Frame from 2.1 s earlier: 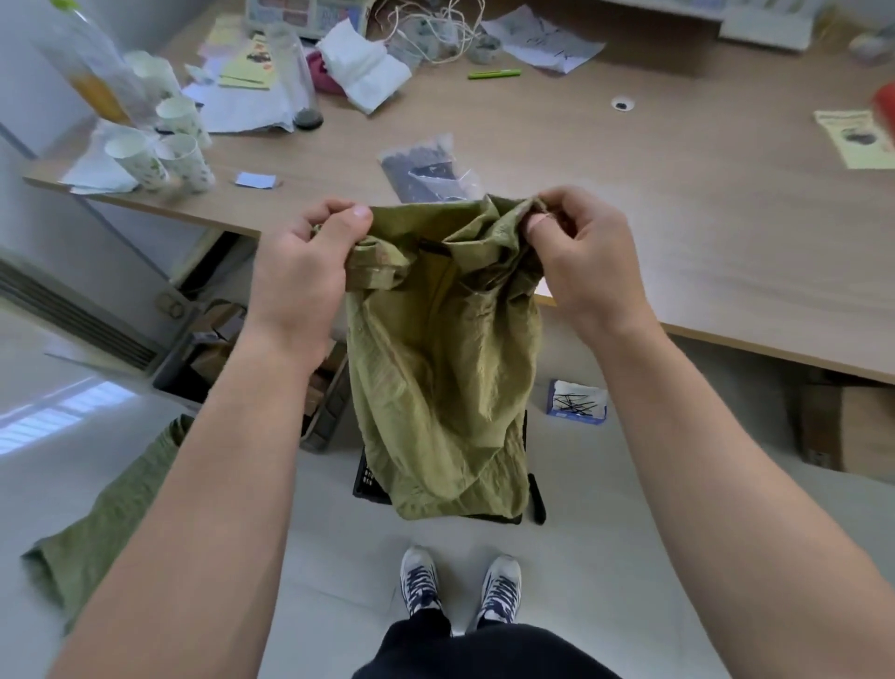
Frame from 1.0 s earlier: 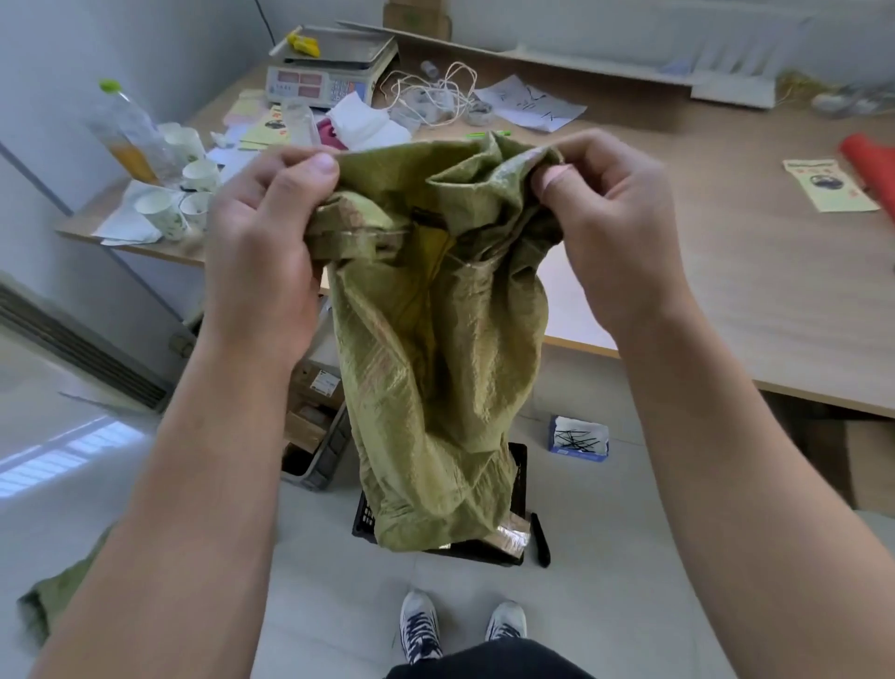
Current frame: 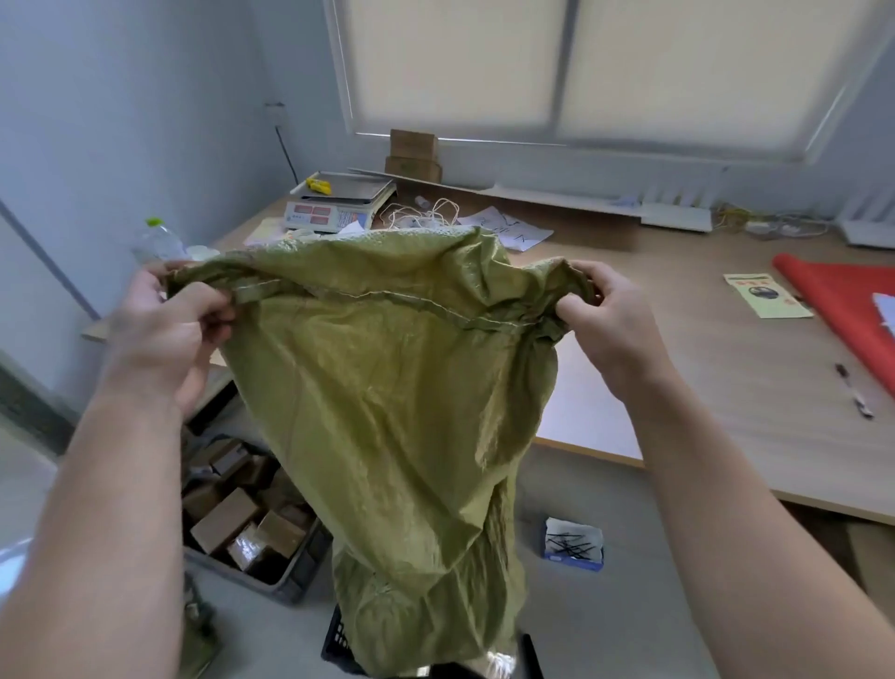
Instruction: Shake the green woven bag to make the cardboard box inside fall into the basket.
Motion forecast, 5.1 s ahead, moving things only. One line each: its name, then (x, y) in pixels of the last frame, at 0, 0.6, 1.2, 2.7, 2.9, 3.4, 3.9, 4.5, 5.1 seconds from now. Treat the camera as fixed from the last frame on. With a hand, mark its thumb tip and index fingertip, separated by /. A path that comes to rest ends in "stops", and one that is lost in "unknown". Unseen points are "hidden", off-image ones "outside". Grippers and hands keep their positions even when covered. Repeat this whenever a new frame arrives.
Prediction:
green woven bag: (413, 427) (441, 418) (406, 362) (424, 388) (426, 380) (385, 368) (421, 365) (392, 382) (398, 356)
left hand: (220, 297)/(202, 268) (365, 237)/(363, 288) (350, 205)/(357, 191) (362, 323)/(383, 281) (343, 291)/(346, 261) (313, 243)/(336, 251) (369, 292)/(341, 217) (326, 246)/(338, 252) (342, 266)/(330, 190)
right hand: (563, 303)/(547, 268) (543, 265)/(545, 276) (530, 206)/(552, 160) (494, 244)/(494, 245) (482, 249)/(519, 186) (501, 271)/(497, 249) (535, 218)/(542, 216) (502, 264)/(596, 147) (530, 239)/(522, 253)

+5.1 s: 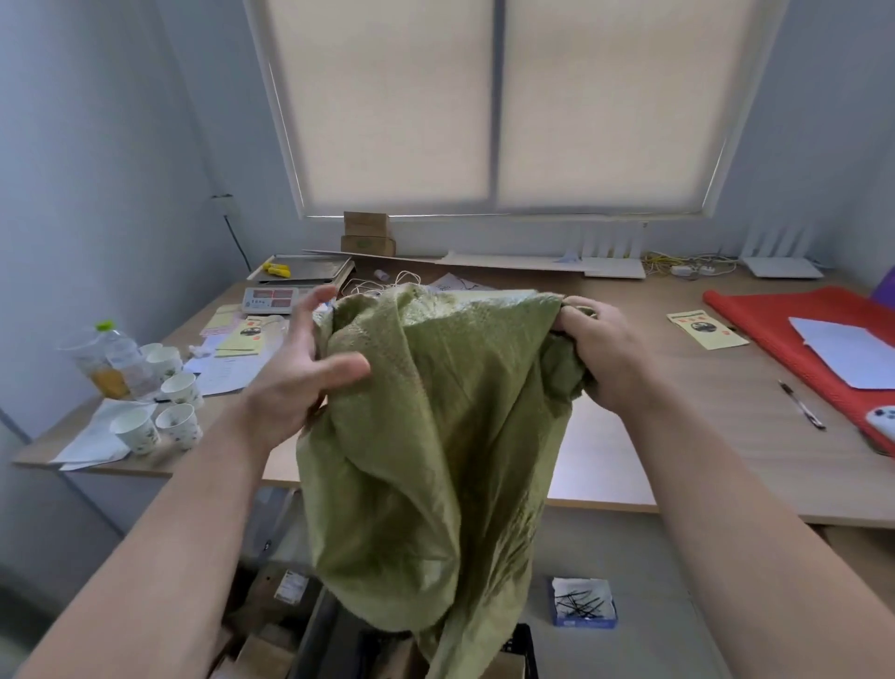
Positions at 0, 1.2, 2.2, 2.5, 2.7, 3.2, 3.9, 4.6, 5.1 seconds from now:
green woven bag: (434, 448) (439, 454) (436, 450) (469, 451) (476, 449) (462, 469) (505, 454) (490, 451) (495, 460)
left hand: (377, 368)/(347, 292) (354, 346)/(360, 323) (343, 306)/(315, 311) (389, 380)/(358, 295) (382, 353)/(370, 322) (351, 345)/(340, 327) (374, 362)/(360, 311) (340, 340)/(356, 326) (310, 312)/(359, 318)
right hand: (541, 319)/(534, 331) (543, 321)/(556, 291) (542, 337)/(549, 313) (558, 321)/(550, 332) (560, 308)/(580, 292) (546, 347)/(553, 307) (597, 298)/(592, 288) (550, 363)/(588, 253) (560, 335)/(580, 303)

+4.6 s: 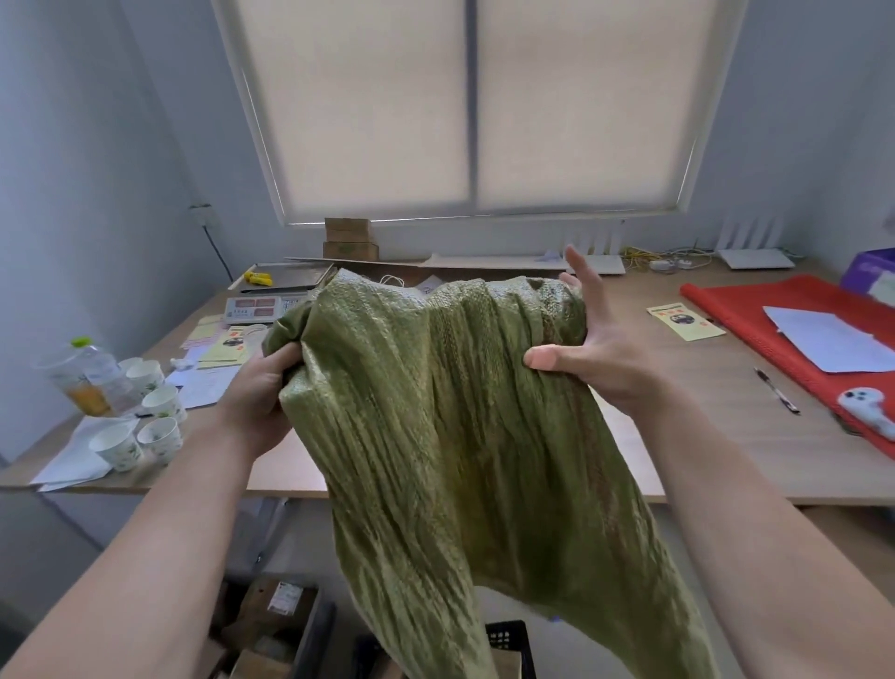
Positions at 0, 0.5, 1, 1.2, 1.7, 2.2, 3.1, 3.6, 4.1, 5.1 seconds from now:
green woven bag: (468, 448) (474, 457) (475, 442) (477, 441) (476, 449) (460, 423) (455, 428) (457, 405) (422, 396) (440, 420)
left hand: (318, 345)/(334, 331) (283, 318)/(336, 323) (333, 355)/(337, 338) (335, 343)/(353, 354) (383, 380)/(326, 289) (328, 358)/(343, 358) (368, 397)/(319, 302) (345, 367)/(314, 307) (312, 338)/(301, 326) (328, 378)/(309, 338)
right hand: (522, 359)/(556, 250) (534, 331)/(551, 299) (547, 322)/(584, 252) (526, 346)/(567, 247) (531, 325)/(569, 277) (527, 371)/(559, 255) (549, 321)/(565, 297) (567, 315)/(591, 279) (526, 361)/(553, 306) (585, 363)/(590, 353)

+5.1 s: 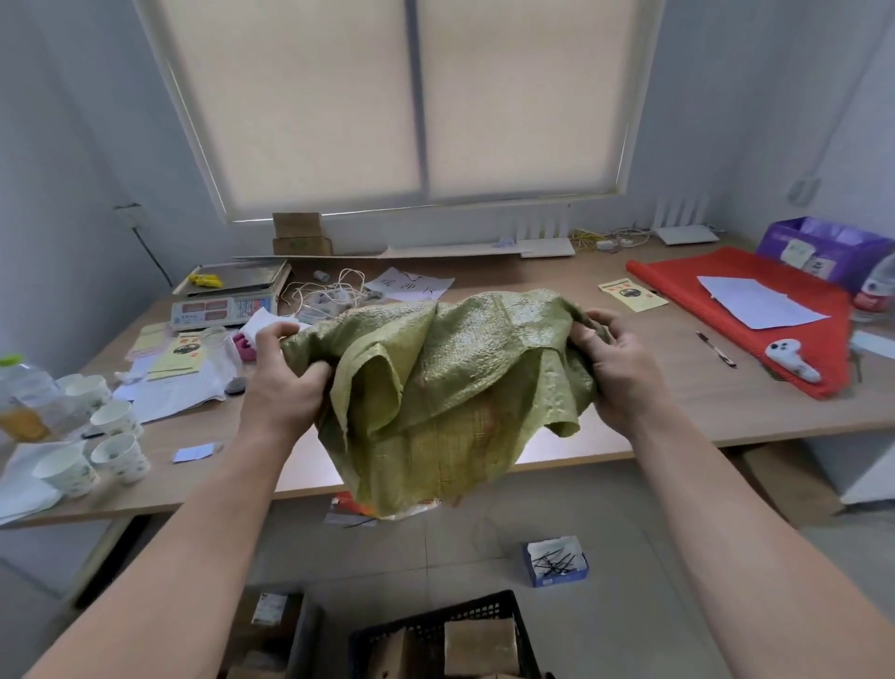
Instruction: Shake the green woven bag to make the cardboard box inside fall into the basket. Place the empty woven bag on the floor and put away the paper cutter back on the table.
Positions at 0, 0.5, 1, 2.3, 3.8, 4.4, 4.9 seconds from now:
green woven bag: (441, 392) (615, 346) (718, 383) outside outside outside outside
left hand: (324, 362)/(300, 323) (520, 300)/(471, 287) (503, 408)/(494, 315) outside outside outside outside
right hand: (570, 325)/(574, 316) (643, 328)/(654, 263) (719, 320)/(689, 293) (753, 655)/(721, 610) outside outside outside

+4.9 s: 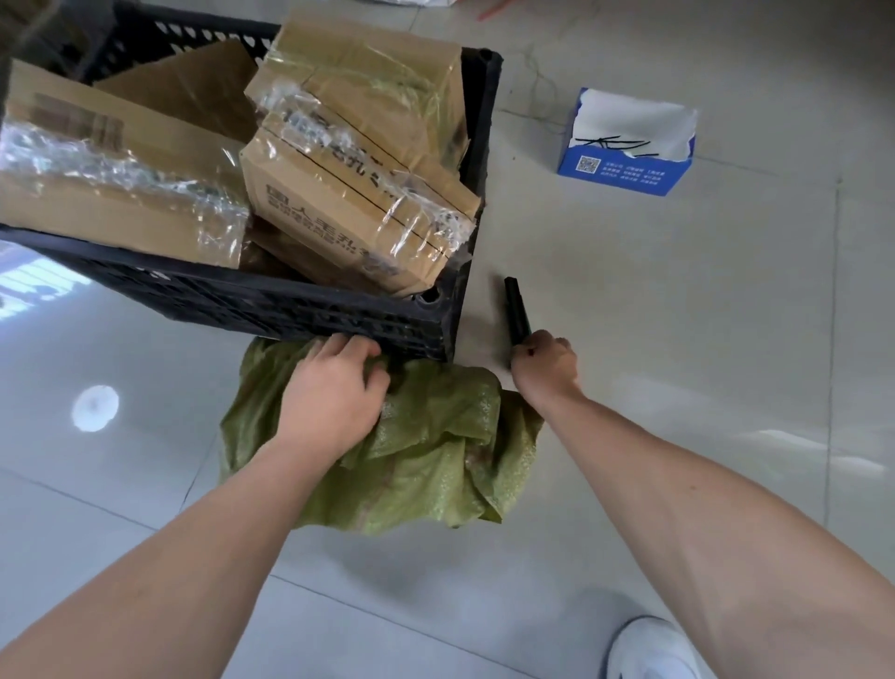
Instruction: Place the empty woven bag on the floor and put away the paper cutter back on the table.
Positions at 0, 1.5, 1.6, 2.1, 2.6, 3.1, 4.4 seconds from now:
left hand: (377, 366)/(373, 350) (614, 286)/(525, 272) unknown
right hand: (524, 347)/(525, 345) (789, 404)/(697, 369) unknown

